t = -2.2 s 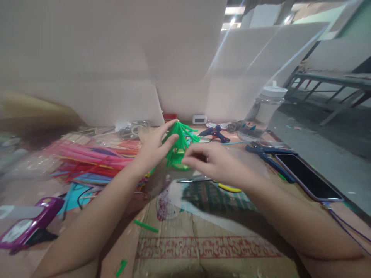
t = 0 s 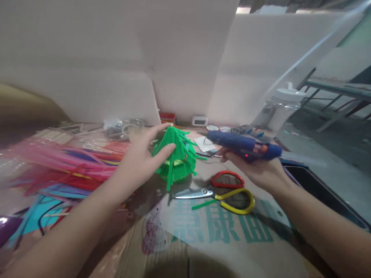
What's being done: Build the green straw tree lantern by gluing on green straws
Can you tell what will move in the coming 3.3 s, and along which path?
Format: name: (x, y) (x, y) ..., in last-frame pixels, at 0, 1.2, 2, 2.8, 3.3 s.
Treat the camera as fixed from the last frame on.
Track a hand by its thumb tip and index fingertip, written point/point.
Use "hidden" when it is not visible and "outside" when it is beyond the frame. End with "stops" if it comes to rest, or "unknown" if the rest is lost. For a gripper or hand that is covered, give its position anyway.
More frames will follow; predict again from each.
blue hot glue gun: (245, 146) (230, 173) stops
right hand: (227, 151)/(222, 149) (215, 177)/(222, 175) stops

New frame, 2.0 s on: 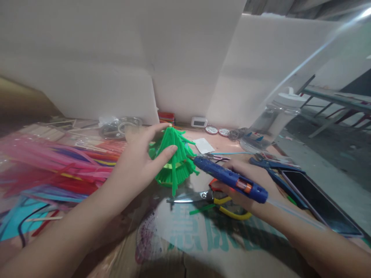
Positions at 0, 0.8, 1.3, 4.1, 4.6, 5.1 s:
blue hot glue gun: (230, 178) (231, 178) (230, 179) (235, 183) stops

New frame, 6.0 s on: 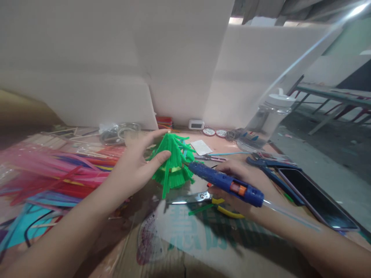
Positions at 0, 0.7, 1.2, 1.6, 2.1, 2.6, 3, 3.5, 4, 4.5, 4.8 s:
green straw tree lantern: (172, 162) (172, 163) (179, 178) (183, 185) (178, 207) (183, 236) (183, 236) (187, 206) (181, 186) (180, 186) (181, 188)
blue hot glue gun: (225, 182) (243, 175) (230, 137) (213, 142) (222, 154) stops
short green straw piece: (201, 208) (201, 208) (201, 208) (201, 208) (201, 208) (196, 183) (191, 153) (188, 172) (187, 166) (188, 168) (189, 169)
left hand: (170, 152)/(168, 132) (170, 151)/(168, 131) (172, 150)/(172, 133) (174, 153)/(174, 136) (165, 146)/(166, 128) (165, 146)/(166, 134) (203, 179)/(191, 173) (196, 179)/(185, 184) (176, 153)/(173, 132) (178, 157)/(177, 131) (179, 160)/(181, 139)
right hand: (209, 188)/(213, 177) (220, 182)/(222, 169) (221, 142)/(222, 142) (208, 148)/(213, 148) (224, 179)/(224, 182) (205, 214)/(200, 216) (200, 176)/(198, 176) (196, 201)/(198, 196) (194, 200)/(199, 202) (193, 196)/(195, 197) (191, 194)/(195, 198)

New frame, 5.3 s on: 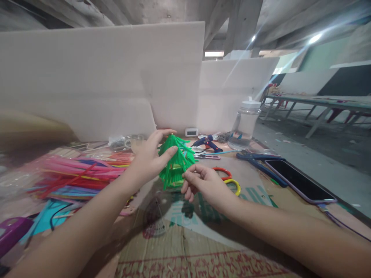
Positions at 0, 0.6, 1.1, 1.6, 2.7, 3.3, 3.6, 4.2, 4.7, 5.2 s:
left hand: (175, 147)/(175, 134) (176, 147)/(174, 133) (176, 148)/(175, 134) (177, 149)/(176, 135) (181, 151)/(175, 134) (183, 153)/(178, 133) (181, 157)/(178, 131) (181, 153)/(178, 133) (161, 132)/(163, 127) (165, 146)/(169, 139)
right hand: (181, 171)/(186, 176) (184, 168)/(187, 169) (183, 168)/(187, 172) (183, 167)/(187, 171) (182, 169)/(186, 175) (185, 162)/(189, 164) (184, 158)/(187, 164) (182, 161)/(182, 165) (200, 147)/(203, 159) (193, 166)/(189, 165)

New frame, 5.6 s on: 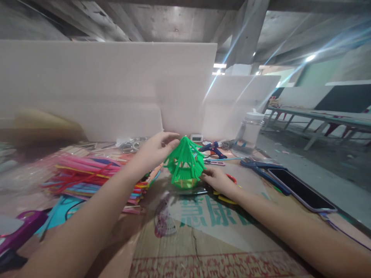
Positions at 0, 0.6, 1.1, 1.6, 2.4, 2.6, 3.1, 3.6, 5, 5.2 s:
left hand: (181, 142)/(181, 138) (193, 155)/(189, 143) (185, 147)/(186, 140) (183, 145)/(181, 145) (179, 142)/(178, 142) (184, 151)/(181, 142) (186, 150)/(185, 139) (190, 151)/(187, 139) (189, 148)/(187, 141) (188, 147)/(188, 141)
right hand: (198, 176)/(194, 178) (199, 179)/(193, 180) (202, 172)/(198, 171) (202, 169)/(200, 167) (201, 171)/(203, 178) (201, 168)/(202, 170) (201, 174)/(198, 177) (200, 174)/(199, 179) (202, 176)/(202, 181) (202, 176)/(202, 181)

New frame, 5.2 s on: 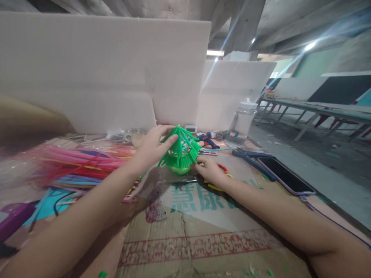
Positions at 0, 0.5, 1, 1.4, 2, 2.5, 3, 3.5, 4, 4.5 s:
left hand: (178, 136)/(178, 130) (179, 137)/(178, 131) (179, 138)/(175, 129) (176, 137)/(176, 127) (176, 137)/(175, 127) (177, 138)/(178, 127) (177, 138)/(174, 124) (180, 140)/(175, 125) (182, 141)/(175, 126) (184, 137)/(180, 125)
right hand: (194, 165)/(194, 170) (195, 166)/(193, 170) (194, 162)/(192, 162) (214, 161)/(212, 162) (205, 156)/(207, 163) (185, 148)/(187, 156) (183, 152)/(185, 155) (181, 155)/(187, 162) (184, 152)/(185, 159) unknown

